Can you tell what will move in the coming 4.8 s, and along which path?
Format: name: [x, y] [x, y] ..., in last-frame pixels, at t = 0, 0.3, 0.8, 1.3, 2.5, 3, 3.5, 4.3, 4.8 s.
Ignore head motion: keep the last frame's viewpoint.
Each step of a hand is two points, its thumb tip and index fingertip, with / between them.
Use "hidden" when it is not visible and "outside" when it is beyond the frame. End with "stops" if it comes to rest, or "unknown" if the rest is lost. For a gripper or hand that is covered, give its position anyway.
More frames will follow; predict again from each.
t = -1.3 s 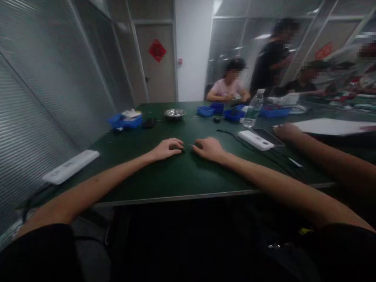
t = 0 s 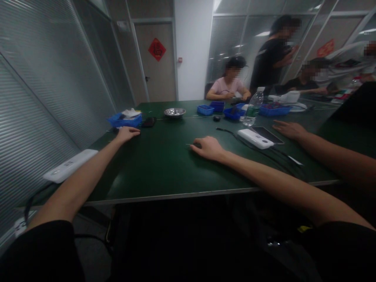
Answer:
small black plastic part: hidden [156, 136] [178, 151] [178, 151] [183, 153] [184, 152] [132, 133] hidden hidden
small black plastic part: hidden hidden hidden hidden hidden hidden hidden [138, 134] [180, 149]
left hand: [140, 134]/[140, 132] [155, 138]/[156, 134] [176, 152]/[179, 149] [176, 152]/[178, 149] [180, 154]/[184, 154] [182, 153]/[186, 152] [132, 133]/[133, 132] [137, 134]/[139, 133] [179, 151]/[183, 147]

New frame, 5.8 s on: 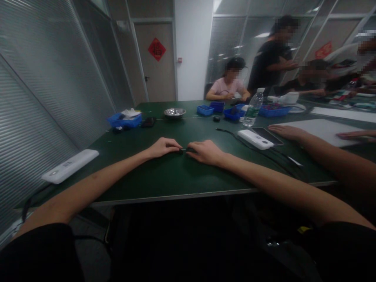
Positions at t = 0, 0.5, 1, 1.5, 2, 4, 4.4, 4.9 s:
small thin metal hand tool: [189, 150] [188, 150] [188, 150] [192, 146] [196, 143] [193, 145] [190, 148] [191, 148]
left hand: [179, 150]/[182, 149] [179, 150]/[183, 150] [179, 151]/[184, 150] [181, 154]/[187, 143] [180, 150]/[183, 149] unknown
right hand: [189, 154]/[188, 150] [188, 154]/[188, 150] [187, 154]/[187, 150] [188, 148]/[189, 148] [192, 144]/[195, 146] [191, 147]/[193, 147] [188, 152]/[189, 149] [190, 152]/[191, 149]

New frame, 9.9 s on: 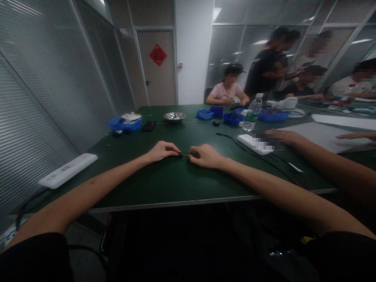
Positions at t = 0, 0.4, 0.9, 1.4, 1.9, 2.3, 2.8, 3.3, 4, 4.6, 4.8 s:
small black plastic part: [180, 155] [180, 156] [182, 156] [182, 156] [184, 154] [167, 144] [134, 139] hidden hidden hidden hidden
small black plastic part: hidden hidden hidden hidden hidden hidden hidden hidden [126, 139] [144, 140] [177, 150]
left hand: [178, 155]/[180, 153] [179, 155]/[181, 154] [180, 157]/[183, 155] [180, 157]/[185, 147] [182, 154]/[185, 153] [166, 146]/[167, 144] [137, 140]/[134, 139] [126, 140]/[126, 139] [125, 139]/[126, 138] [143, 142]/[144, 140] [173, 151]/[176, 149]
right hand: [190, 158]/[190, 156] [189, 158]/[190, 156] [187, 158]/[188, 156] [189, 153]/[191, 152] [192, 150]/[194, 151] [192, 151]/[194, 152] [192, 151]/[194, 152] [192, 152]/[194, 152] [192, 152]/[194, 152] [191, 154]/[192, 152] [189, 156]/[189, 153]

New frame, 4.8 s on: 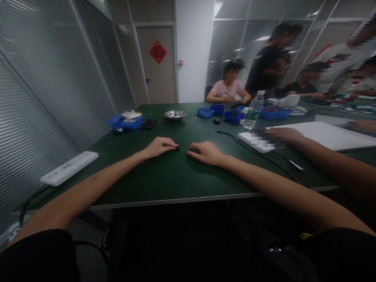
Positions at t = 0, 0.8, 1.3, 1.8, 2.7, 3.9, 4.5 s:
small thin metal hand tool: [192, 151] [191, 152] [190, 152] [190, 150] [197, 146] stops
small black plastic part: [177, 148] [181, 152] [183, 153] [183, 154] [173, 146] hidden hidden
left hand: [174, 148]/[177, 147] [179, 153]/[183, 151] [181, 155]/[185, 152] [181, 156]/[186, 149] [171, 147]/[174, 144] [120, 137]/[126, 132] [118, 134]/[121, 132]
right hand: [190, 154]/[190, 151] [189, 154]/[189, 152] [188, 155]/[186, 153] [187, 152]/[186, 151] [193, 147]/[194, 148] stops

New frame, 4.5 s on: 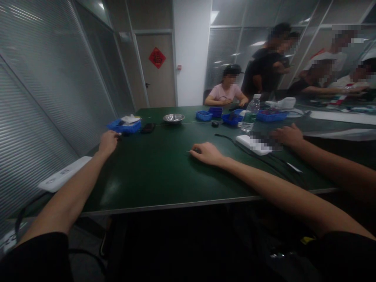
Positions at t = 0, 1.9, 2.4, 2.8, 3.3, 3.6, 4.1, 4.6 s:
small thin metal hand tool: [194, 151] [195, 151] [194, 150] [195, 151] [192, 152] [192, 154] [190, 154] [187, 156]
right hand: [191, 152]/[192, 152] [191, 153]/[192, 152] [191, 153]/[192, 153] [191, 153]/[192, 152] [190, 154]/[190, 154] [190, 156]/[190, 155] [189, 158]/[188, 155] [186, 159]/[185, 156]

